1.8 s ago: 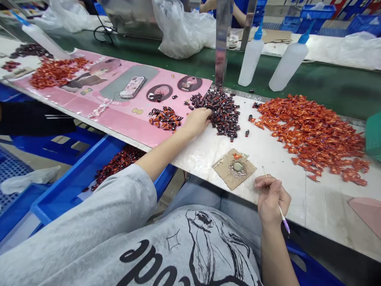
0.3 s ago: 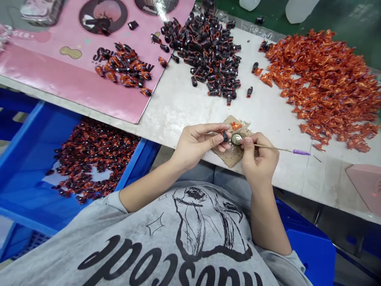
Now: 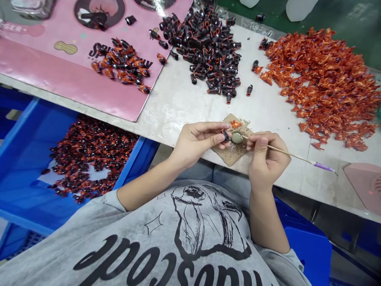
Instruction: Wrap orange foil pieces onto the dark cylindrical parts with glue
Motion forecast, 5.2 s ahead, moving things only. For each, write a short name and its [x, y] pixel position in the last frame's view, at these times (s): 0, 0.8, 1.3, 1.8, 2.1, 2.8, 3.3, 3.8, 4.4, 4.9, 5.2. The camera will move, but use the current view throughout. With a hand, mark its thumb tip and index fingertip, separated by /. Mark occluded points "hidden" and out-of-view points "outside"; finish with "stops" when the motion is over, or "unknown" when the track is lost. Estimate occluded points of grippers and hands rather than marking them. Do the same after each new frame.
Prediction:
wooden glue stick with purple end: [287, 153] [276, 160] [288, 131] [297, 159] [280, 135] [274, 132] [288, 133] [330, 134] [314, 191] [291, 204] [323, 243]
dark cylindrical part: [226, 136] [227, 136] [228, 139] [229, 141] [228, 141] [228, 142] [228, 141] [229, 141] [232, 147] [256, 161] [276, 180]
orange foil piece: hidden hidden hidden hidden hidden hidden hidden hidden [269, 159] [269, 166] [303, 191]
left hand: [232, 137]/[229, 126] [232, 137]/[230, 127] [233, 142]/[232, 133] [233, 141]/[233, 133] [233, 142]/[233, 132] [231, 146]/[234, 133] [232, 144]/[234, 133] [234, 141]/[232, 133] [237, 149]/[239, 136] [266, 164]/[266, 150] [282, 185]/[285, 172]
right hand: [261, 134]/[247, 143] [244, 142]/[234, 145] [245, 128]/[236, 145] [255, 142]/[239, 148] [260, 126]/[244, 138] [255, 122]/[241, 135] [280, 121]/[258, 135] [308, 121]/[309, 119] [276, 159]/[279, 159] [262, 174]/[268, 167] [292, 193]/[312, 192]

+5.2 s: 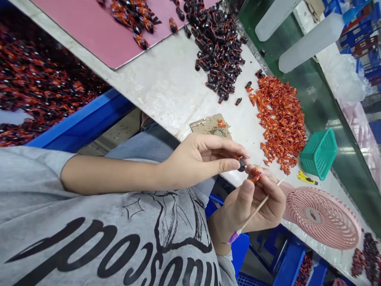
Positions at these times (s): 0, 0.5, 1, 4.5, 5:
wooden glue stick with purple end: [257, 210] [243, 199] [236, 189] hidden [232, 173]
dark cylindrical part: [242, 164] [237, 161] [231, 159] [216, 151] [211, 154]
orange foil piece: [255, 176] [241, 164] [234, 161] [221, 151] [217, 156]
left hand: [245, 168]/[250, 159] [237, 166]/[246, 160] [235, 160]/[238, 153] [209, 161]/[207, 150] [205, 151]/[204, 156]
right hand: [248, 178]/[261, 176] [233, 167]/[243, 162] [221, 164]/[233, 157] unknown

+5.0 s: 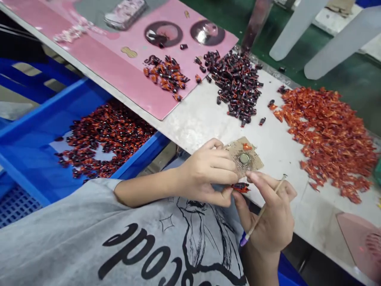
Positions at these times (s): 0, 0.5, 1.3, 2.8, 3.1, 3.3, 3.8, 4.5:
wooden glue stick with purple end: [263, 211] [272, 233] [287, 195] [289, 197] [294, 204] [275, 196] [284, 164] [285, 171]
dark cylindrical part: [236, 187] [242, 200] [188, 108] hidden hidden hidden hidden hidden
orange foil piece: [243, 189] [249, 202] [192, 109] hidden hidden hidden hidden hidden
dark cylindrical part: [183, 47] [183, 47] [183, 47] hidden hidden hidden [234, 151] [236, 152]
left hand: [231, 183]/[230, 189] [238, 213]/[238, 199] [188, 110]/[190, 111] unknown
right hand: [236, 186]/[245, 175] [243, 213]/[244, 191] [281, 167]/[279, 160] [287, 171]/[280, 164] [313, 188]/[287, 168] [263, 164]/[259, 160] [255, 153]/[247, 158] [259, 155]/[248, 156]

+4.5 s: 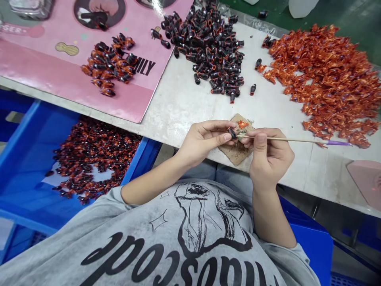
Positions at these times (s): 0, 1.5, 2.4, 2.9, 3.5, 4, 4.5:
wooden glue stick with purple end: [293, 141] [303, 131] [285, 126] [285, 126] [300, 129] outside [287, 148]
dark cylindrical part: [233, 134] [241, 140] [240, 141] [240, 141] [239, 140] [239, 139] [236, 142]
left hand: [236, 137]/[235, 125] [239, 146]/[237, 130] [239, 148]/[236, 136] [238, 147]/[236, 135] stops
right hand: [260, 131]/[247, 135] [272, 128]/[257, 137] [260, 124]/[249, 136] [263, 123]/[249, 136] [280, 121]/[263, 136] [360, 148]/[341, 144] [256, 139]/[248, 141]

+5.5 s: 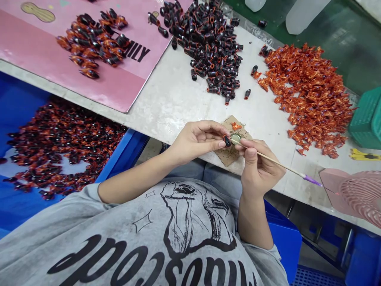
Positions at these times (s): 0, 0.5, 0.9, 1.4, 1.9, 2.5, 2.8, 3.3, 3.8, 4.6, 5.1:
wooden glue stick with purple end: [280, 164] [274, 162] [315, 184] [294, 157] [312, 136] [366, 156] outside hidden hidden hidden outside
dark cylindrical part: [227, 141] [228, 143] [227, 143] [243, 141] [336, 80] [372, 93] outside hidden hidden hidden [332, 271]
orange foil piece: hidden hidden hidden hidden hidden [344, 111] [379, 96] hidden hidden hidden [334, 276]
left hand: [231, 146]/[227, 136] [230, 147]/[228, 137] [229, 147]/[227, 138] [247, 143]/[240, 139] unknown
right hand: [247, 145]/[239, 141] [242, 144]/[237, 138] [305, 157]/[303, 142] [295, 142]/[292, 139] [308, 128]/[301, 133] [348, 118]/[341, 120] outside/[379, 98] unknown

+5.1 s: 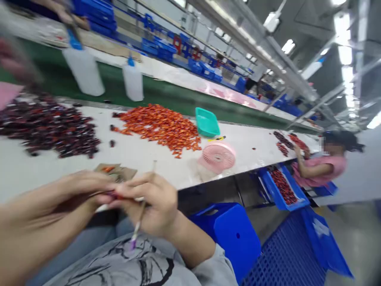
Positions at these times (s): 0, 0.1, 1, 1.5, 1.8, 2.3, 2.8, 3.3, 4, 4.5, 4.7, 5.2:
wooden glue stick with purple end: [143, 207] [148, 218] outside outside outside outside outside [28, 125] [154, 134] [141, 139] [137, 148] [142, 145]
dark cylindrical part: [111, 193] [127, 198] [54, 270] outside [37, 150] outside outside outside hidden hidden hidden hidden
orange foil piece: [118, 195] [132, 198] [69, 264] outside outside outside outside outside hidden hidden hidden hidden
dark cylindrical part: [109, 92] [109, 92] [109, 92] [109, 92] [109, 92] [109, 92] [109, 92] [109, 92] [109, 92] [109, 92] [110, 95] [113, 104]
left hand: [132, 190]/[126, 183] [132, 200]/[127, 193] [63, 277]/[70, 271] outside [52, 161]/[34, 158] outside outside outside outside [73, 97]/[80, 93] [99, 94]/[106, 92] [113, 110]/[117, 108]
right hand: [101, 199]/[106, 195] [125, 203]/[123, 201] outside/[51, 261] outside unknown

